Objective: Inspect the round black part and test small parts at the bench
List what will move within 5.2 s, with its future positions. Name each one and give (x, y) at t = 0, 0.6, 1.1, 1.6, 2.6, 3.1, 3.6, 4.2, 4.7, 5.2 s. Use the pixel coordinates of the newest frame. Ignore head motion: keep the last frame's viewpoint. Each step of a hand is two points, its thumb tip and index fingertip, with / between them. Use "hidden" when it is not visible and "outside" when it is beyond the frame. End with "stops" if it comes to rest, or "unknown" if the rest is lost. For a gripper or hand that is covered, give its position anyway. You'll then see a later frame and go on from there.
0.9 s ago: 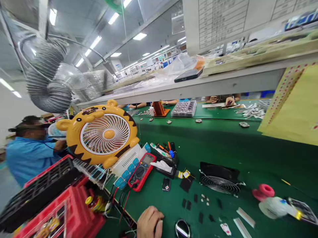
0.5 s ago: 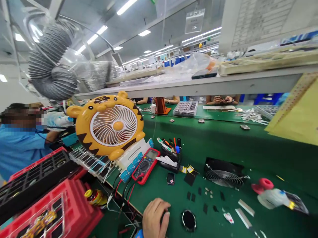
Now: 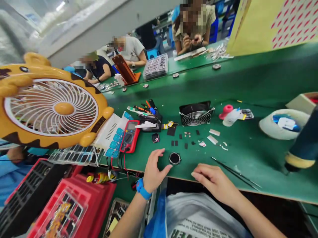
round black watch case: (174, 159) (175, 160) (174, 160) (188, 169) (191, 193) (192, 196) (185, 176) (197, 177) (189, 178) (191, 188)
left hand: (168, 163)/(165, 151) (175, 163)/(177, 151) (176, 164)/(176, 150) (187, 174)/(191, 159) (188, 200)/(197, 186) (187, 199)/(197, 190) (188, 183)/(188, 167) (199, 189)/(194, 163) (192, 187)/(186, 170) (185, 187)/(183, 187)
right hand: (193, 172)/(198, 184) (191, 171)/(195, 183) (189, 165)/(188, 163) (196, 166)/(189, 162) (193, 201)/(187, 181) (193, 199)/(185, 183) (197, 188)/(197, 185) (202, 178)/(213, 196) (194, 187)/(194, 191) (194, 189)/(207, 204)

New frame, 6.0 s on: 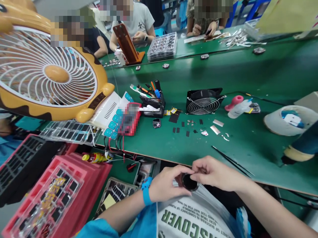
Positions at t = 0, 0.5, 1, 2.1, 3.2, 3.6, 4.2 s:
round black watch case: (190, 181) (188, 182) (190, 184) (173, 173) (165, 154) (166, 154) (169, 155)
left hand: (197, 199)/(194, 173) (195, 202)/(187, 173) (197, 206)/(189, 175) (177, 198)/(171, 165) (167, 164)/(168, 143) (169, 162)/(169, 144) (148, 161)/(149, 170)
right hand: (188, 178)/(200, 181) (198, 179)/(195, 178) (199, 180)/(197, 180) (170, 171)/(176, 178) (172, 162)/(168, 158) (172, 163)/(169, 159) (180, 162)/(181, 161)

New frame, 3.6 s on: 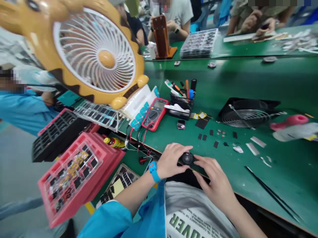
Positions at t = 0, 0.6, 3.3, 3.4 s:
small red spring clamp: (144, 160) (144, 160) (163, 174) (165, 173)
black rectangular smartwatch body: (142, 161) (142, 161) (157, 174) (159, 173)
white charging cable: (135, 150) (135, 150) (139, 160) (145, 159)
left hand: (190, 167)/(194, 149) (164, 159)/(164, 168) (160, 179)/(159, 170) (161, 180)/(161, 170)
right hand: (197, 171)/(194, 166) (206, 173)/(205, 171) (159, 178)/(163, 177) (161, 175)/(166, 175)

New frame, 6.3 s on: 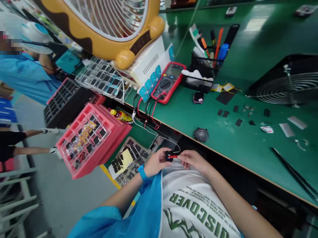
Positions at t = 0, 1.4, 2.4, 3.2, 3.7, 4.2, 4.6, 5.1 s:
small red spring clamp: (174, 157) (177, 114) stops
black rectangular smartwatch body: (168, 156) (153, 152) (133, 148) hidden hidden (276, 190) (307, 228) (304, 222)
olive green smartwatch cover: hidden hidden hidden hidden hidden (278, 187) (311, 233) (310, 227)
white charging cable: (158, 136) (154, 136) (137, 125) hidden hidden hidden (164, 119) (164, 119)
left hand: (174, 165)/(171, 151) (154, 154)/(157, 147) (132, 148)/(134, 141) unknown
right hand: (176, 156)/(179, 161) (169, 136)/(171, 128) (126, 86)/(127, 98) unknown

